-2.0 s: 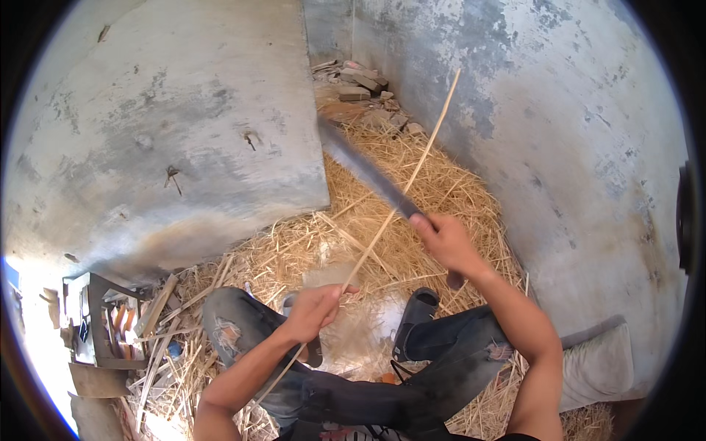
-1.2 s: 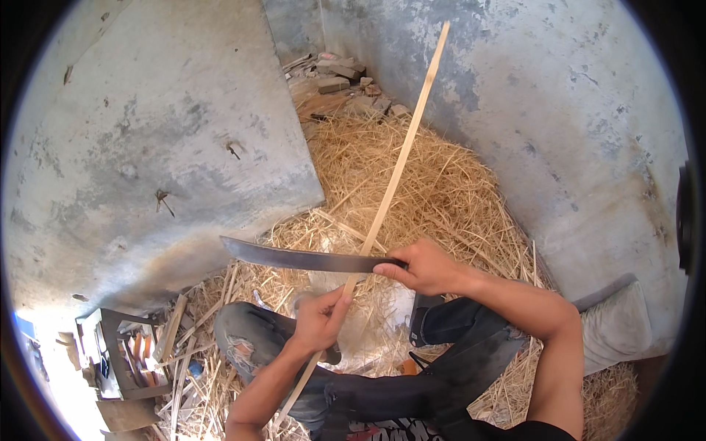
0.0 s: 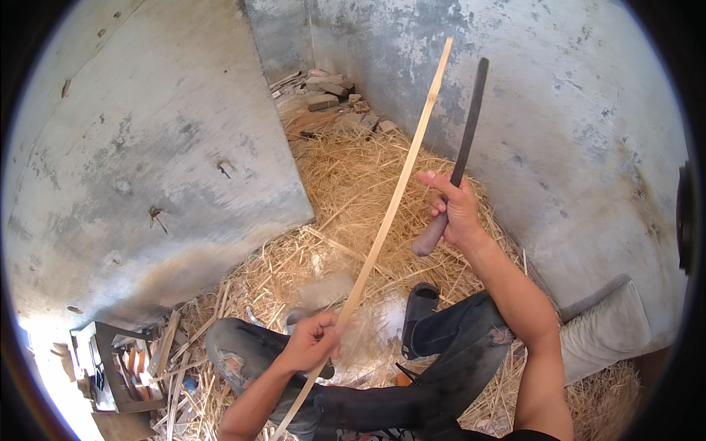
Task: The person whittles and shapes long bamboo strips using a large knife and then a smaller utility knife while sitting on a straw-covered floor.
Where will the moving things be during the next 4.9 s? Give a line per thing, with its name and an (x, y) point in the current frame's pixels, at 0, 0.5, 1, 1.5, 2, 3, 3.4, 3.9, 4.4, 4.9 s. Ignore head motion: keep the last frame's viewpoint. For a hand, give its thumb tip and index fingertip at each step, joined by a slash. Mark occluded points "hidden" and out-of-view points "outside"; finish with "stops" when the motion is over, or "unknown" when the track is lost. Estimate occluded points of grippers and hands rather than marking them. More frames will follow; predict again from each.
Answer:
long bamboo strip: (377, 245) (381, 302) (375, 306) (320, 250) (293, 301) (264, 200) (283, 195) (282, 184) (276, 187) (266, 196)
large dark machete: (461, 163) (458, 163) (464, 171) (454, 172) (396, 214) (352, 275) (358, 292) (348, 278) (369, 301) (358, 301)
left hand: (341, 327)/(352, 328) (356, 360)/(355, 354) (334, 375)/(336, 368) (206, 317)/(201, 292) (295, 302)/(291, 291) (309, 253)/(307, 249) (316, 251)/(313, 247) (312, 240)/(309, 237) (315, 243)/(310, 239) (310, 254)/(308, 248)
right hand: (432, 171)/(444, 185) (431, 182)/(443, 186) (437, 183)/(447, 184) (426, 187)/(435, 189) (374, 236)/(376, 234) (347, 296)/(349, 289) (356, 317)/(358, 310) (355, 297)/(352, 298) (369, 316)/(366, 314) (362, 315)/(358, 318)

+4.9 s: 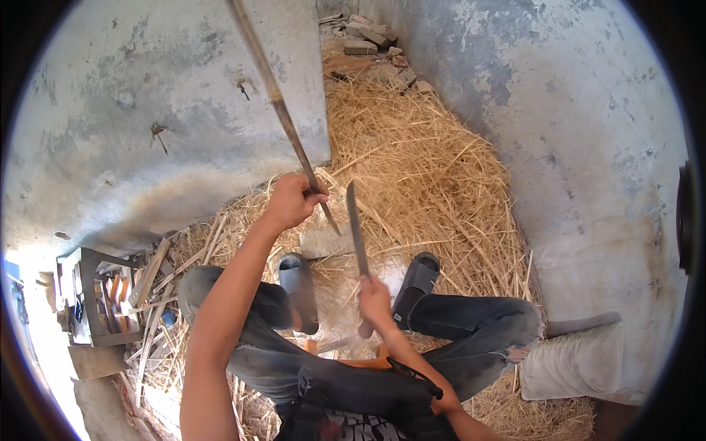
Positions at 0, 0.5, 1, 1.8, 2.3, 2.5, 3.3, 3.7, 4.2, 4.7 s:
long bamboo strip: (289, 127) (299, 121) (292, 118) (291, 114) (302, 120) (298, 114) (277, 119) (284, 117) (286, 112) (279, 118)
large dark machete: (362, 259) (356, 268) (403, 214) (375, 234) (419, 208) (367, 235) (356, 267) (432, 206) (373, 228) (352, 260)
left hand: (325, 198)/(324, 192) (329, 191)/(327, 185) (327, 184)/(323, 179) (325, 183)/(322, 179) (328, 187)/(325, 182) (326, 184)/(323, 179) (316, 185)/(312, 182) (320, 185)/(315, 179) stops
right hand: (363, 275)/(358, 277) (365, 278)/(358, 291) (385, 264)/(370, 254) (370, 272)/(361, 269) (403, 252)/(385, 240) (369, 270)/(355, 273) (361, 273)/(353, 284) (411, 252)/(395, 236) (381, 256)/(364, 257) (360, 272)/(347, 281)

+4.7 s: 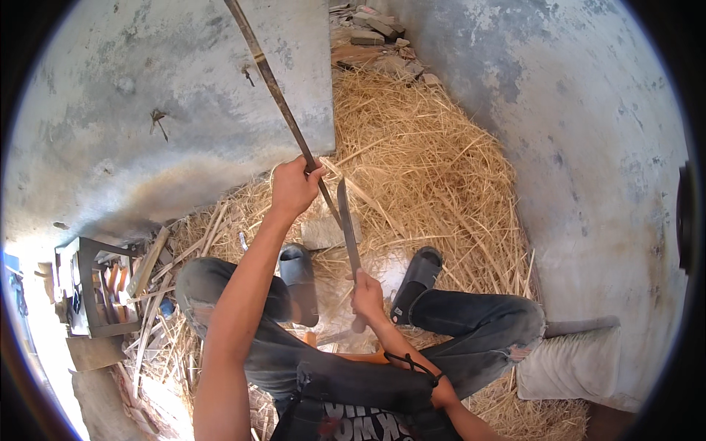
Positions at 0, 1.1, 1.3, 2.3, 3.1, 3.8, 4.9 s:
long bamboo strip: (281, 105) (281, 100) (281, 101) (275, 92) (295, 107) (281, 114) (268, 111)
large dark machete: (353, 254) (364, 243) (354, 274) (350, 248) (394, 205) (394, 210) (363, 245)
left hand: (321, 172)/(316, 167) (321, 170)/(317, 166) (318, 170)/(314, 166) (332, 174)/(321, 171) (336, 182)/(331, 182) (335, 189)/(333, 186) (332, 196)/(334, 191)
right hand: (361, 266)/(348, 274) (365, 267)/(357, 273) (356, 282)/(348, 291) (357, 268)/(348, 272) (386, 246)/(374, 245) (372, 260)/(364, 255) (374, 264)/(367, 266)

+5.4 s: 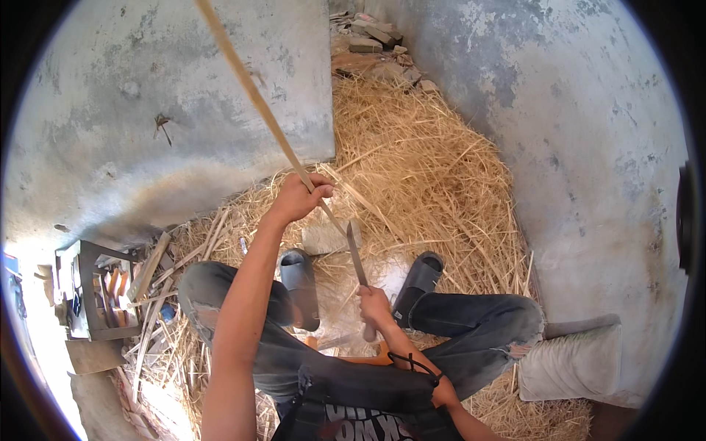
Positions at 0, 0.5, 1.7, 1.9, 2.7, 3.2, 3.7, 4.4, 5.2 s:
long bamboo strip: (269, 118) (297, 113) (289, 117) (291, 119) (285, 114) (294, 111) (300, 111) (301, 112) (293, 112)
large dark machete: (362, 278) (355, 256) (369, 263) (390, 219) (363, 269) (430, 224) (426, 199) (422, 208) (382, 231)
right hand: (361, 287)/(358, 293) (358, 276)/(352, 279) (370, 274)/(365, 281) (375, 260)/(369, 259) (366, 275)/(359, 280) (409, 260)/(389, 251) (408, 253)/(390, 243) (398, 259)/(380, 251) (378, 267)/(365, 267)

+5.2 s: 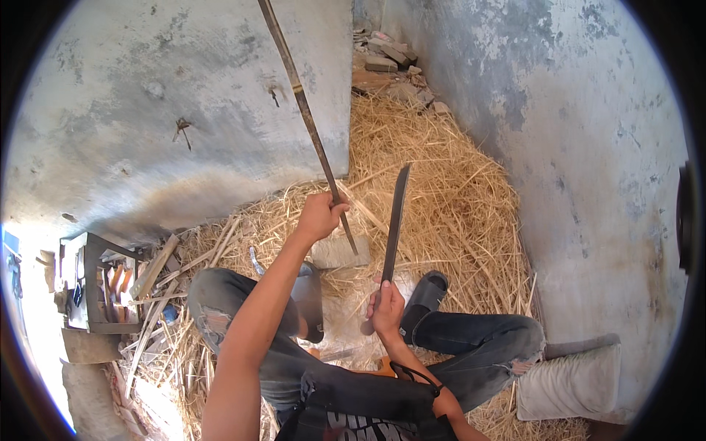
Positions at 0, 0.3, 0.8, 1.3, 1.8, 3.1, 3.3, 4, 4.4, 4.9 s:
long bamboo strip: (311, 128) (331, 129) (306, 107) (116, 69) (255, 102) (424, 213) (392, 168) (369, 150) (394, 154) (397, 152)
large dark machete: (392, 248) (393, 257) (401, 259) (600, 282) (500, 333) hidden hidden hidden hidden hidden
green utility knife: hidden hidden hidden hidden (453, 336) (539, 254) (504, 134) (425, 148) (434, 150) (433, 149)
left hand: (346, 207)/(345, 204) (354, 209)/(353, 206) (350, 198)/(350, 179) (139, 41)/(167, 19) (206, 172)/(235, 188) (426, 216)/(443, 214) (374, 199)/(391, 196) (356, 182)/(369, 178) (370, 197)/(382, 195) (375, 196)/(387, 195)
right hand: (385, 283)/(373, 282) (387, 283)/(374, 283) (386, 278)/(385, 277) (580, 310)/(602, 290) (489, 352)/(499, 344) (548, 246)/(544, 237) (503, 157)/(482, 117) (436, 163)/(425, 134) (445, 146)/(428, 152) (442, 148)/(429, 153)

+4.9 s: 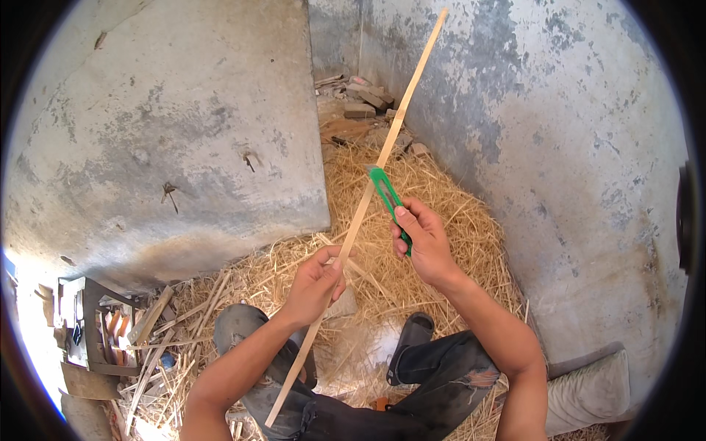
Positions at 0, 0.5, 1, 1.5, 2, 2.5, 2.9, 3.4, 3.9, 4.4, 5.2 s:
long bamboo strip: (360, 215) (369, 222) (436, 222) (388, 203) (372, 195) (365, 195) (374, 197) (390, 215) (384, 213) (401, 269) (320, 209)
green utility knife: (394, 208) (393, 207) (482, 175) (429, 212) (379, 268) (374, 273) (370, 281) (416, 212) (387, 257) (483, 198) (367, 283)
left hand: (340, 260)/(354, 255) (348, 267)/(361, 261) (380, 309)/(390, 297) (347, 281)/(364, 271) (330, 264)/(347, 254) (337, 273)/(351, 258) (342, 276)/(357, 268) (348, 295)/(359, 283) (339, 298)/(348, 287) (327, 339)/(335, 328) (307, 284)/(323, 265)
right hand: (401, 207)/(390, 213) (377, 224)/(379, 220) (469, 170)/(460, 171) (418, 216)/(419, 216) (370, 282)/(384, 269) (366, 284)/(379, 277) (357, 290)/(380, 292) (405, 217)/(419, 233) (375, 261)/(397, 270) (482, 192)/(487, 219) (353, 293)/(364, 288)

